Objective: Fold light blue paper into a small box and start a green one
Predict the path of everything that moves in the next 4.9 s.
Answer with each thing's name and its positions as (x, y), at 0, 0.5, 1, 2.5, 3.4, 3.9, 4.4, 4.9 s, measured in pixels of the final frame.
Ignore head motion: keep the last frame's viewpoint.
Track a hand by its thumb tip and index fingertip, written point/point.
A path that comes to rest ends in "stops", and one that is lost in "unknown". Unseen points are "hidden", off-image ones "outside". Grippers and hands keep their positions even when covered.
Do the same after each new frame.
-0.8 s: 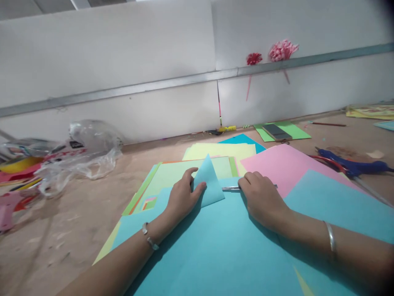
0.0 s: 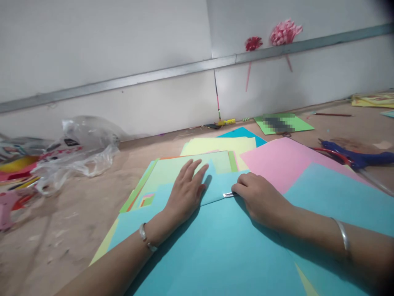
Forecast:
light blue folded paper triangle: (211, 185) (208, 181) (209, 182) (209, 192) (205, 193) (205, 193) (201, 191) (208, 181)
metal craft knife: (236, 194) (239, 197) (239, 200) (229, 207) (202, 222) (195, 227) (200, 227) (242, 171)
left hand: (203, 181)/(207, 169) (215, 193)/(222, 184) (216, 194)/(222, 185) (214, 197)/(223, 185) (213, 198)/(222, 184) (211, 205)/(222, 184) (207, 186)/(214, 170) (208, 193)/(204, 165)
right hand: (248, 194)/(238, 198) (246, 193)/(229, 197) (242, 195)/(231, 200) (236, 205)/(223, 211) (195, 221)/(215, 223) (188, 227)/(205, 225) (209, 224)/(195, 222) (239, 173)/(236, 173)

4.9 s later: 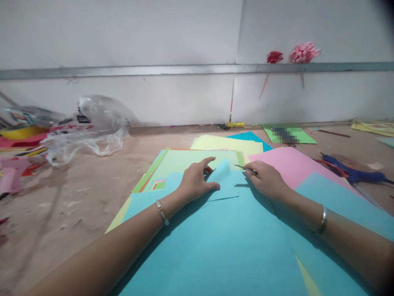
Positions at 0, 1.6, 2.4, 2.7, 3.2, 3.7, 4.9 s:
light blue folded paper triangle: (219, 175) (224, 178) (243, 225) (236, 225) (234, 226) (227, 233) (212, 201)
metal craft knife: (250, 170) hidden (241, 147) (239, 144) (235, 145) (246, 119) (264, 230)
light blue paper strip: (224, 201) hidden (297, 145) stops
light green paper sheet: (195, 160) (195, 160) (195, 160) (195, 160) (197, 161) (196, 148) (239, 185)
left hand: (218, 186)/(216, 160) (214, 173)/(216, 162) (238, 211)/(241, 188) (239, 212)/(240, 188) (239, 213)/(240, 188) (240, 213)/(243, 197) (212, 169)/(206, 148)

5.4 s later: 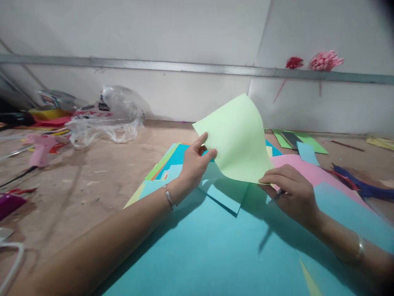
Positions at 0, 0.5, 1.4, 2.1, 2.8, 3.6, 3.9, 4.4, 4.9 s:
light blue folded paper triangle: (227, 192) (227, 192) (227, 192) (227, 192) (227, 192) hidden hidden hidden (214, 162)
metal craft knife: (279, 194) (264, 219) (282, 205) (299, 182) (307, 172) stops
light green paper sheet: (237, 140) (244, 168) (283, 179) (252, 152) (252, 155) (244, 182) (240, 184) (248, 181) (262, 163)
right hand: (261, 182)/(259, 186) (256, 201)/(247, 207) (264, 189)/(260, 184) unknown

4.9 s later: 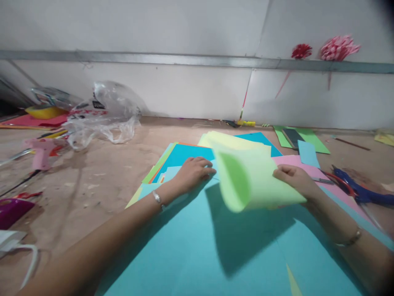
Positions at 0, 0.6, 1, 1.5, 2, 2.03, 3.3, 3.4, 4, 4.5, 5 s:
light green paper sheet: (254, 178) (237, 210) (237, 210) (235, 214) (234, 219) (234, 219) (234, 215) (234, 216) (231, 214) (231, 215) (230, 205)
left hand: (206, 176)/(213, 176) (217, 210)/(218, 211) (219, 222)/(223, 216) (229, 228)/(223, 216) (238, 241)/(232, 201) (238, 243)/(232, 201) (238, 250)/(231, 202) (238, 250)/(231, 202) (236, 249)/(231, 201) (234, 248)/(231, 203) (240, 247)/(260, 239)
right hand: (270, 171)/(278, 180) (256, 193)/(273, 198) (257, 193)/(272, 199) (256, 196)/(269, 202) (256, 193)/(262, 191) (257, 193)/(261, 189) (289, 214)/(282, 222) (298, 210)/(291, 218) (260, 231)/(272, 223) (260, 212)/(249, 208) (254, 231)/(238, 206)

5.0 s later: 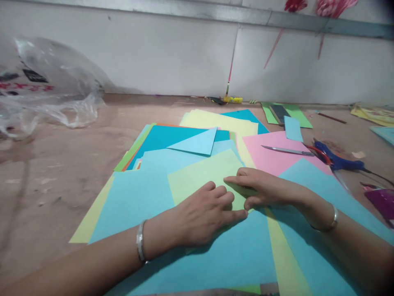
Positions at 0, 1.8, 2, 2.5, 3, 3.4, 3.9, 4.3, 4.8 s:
light green paper sheet: (215, 184) (215, 186) (215, 186) (211, 184) (215, 184) (212, 193) stops
left hand: (226, 222)/(245, 213) (181, 206)/(178, 213) (175, 213)/(178, 226) (172, 218)/(170, 232) (176, 220)/(182, 222) (177, 237)/(184, 240) (174, 226)/(176, 239) stops
right hand: (240, 206)/(224, 184) (238, 213)/(236, 225) (237, 212)/(232, 222) (230, 199)/(235, 207) (233, 203)/(238, 210) (232, 203)/(238, 213) (230, 204)/(241, 214) (226, 201)/(239, 212) (228, 201)/(240, 213)

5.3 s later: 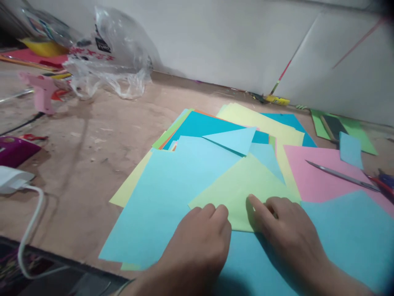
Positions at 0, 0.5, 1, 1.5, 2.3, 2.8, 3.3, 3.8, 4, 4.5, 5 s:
light green paper sheet: (246, 195) (252, 195) (256, 198) (257, 197) (258, 198) (250, 197) (253, 200) (258, 253) (260, 254) (263, 252) (247, 204)
left hand: (218, 228)/(220, 238) (227, 213)/(242, 195) (225, 225)/(245, 193) (224, 225)/(245, 192) (241, 227)/(245, 189) (187, 216)/(202, 169) (227, 230)/(231, 227) (193, 238)/(210, 235) (191, 246)/(208, 238) (200, 241)/(220, 234) (189, 223)/(195, 212)
right hand: (264, 211)/(251, 199) (266, 210)/(263, 218) (283, 232)/(270, 234) (283, 263)/(266, 236) (278, 251)/(261, 227) (278, 249)/(261, 228) (286, 249)/(283, 259) (306, 215)/(271, 208) (286, 232)/(261, 228) (264, 225)/(262, 230) (267, 218)/(272, 224)

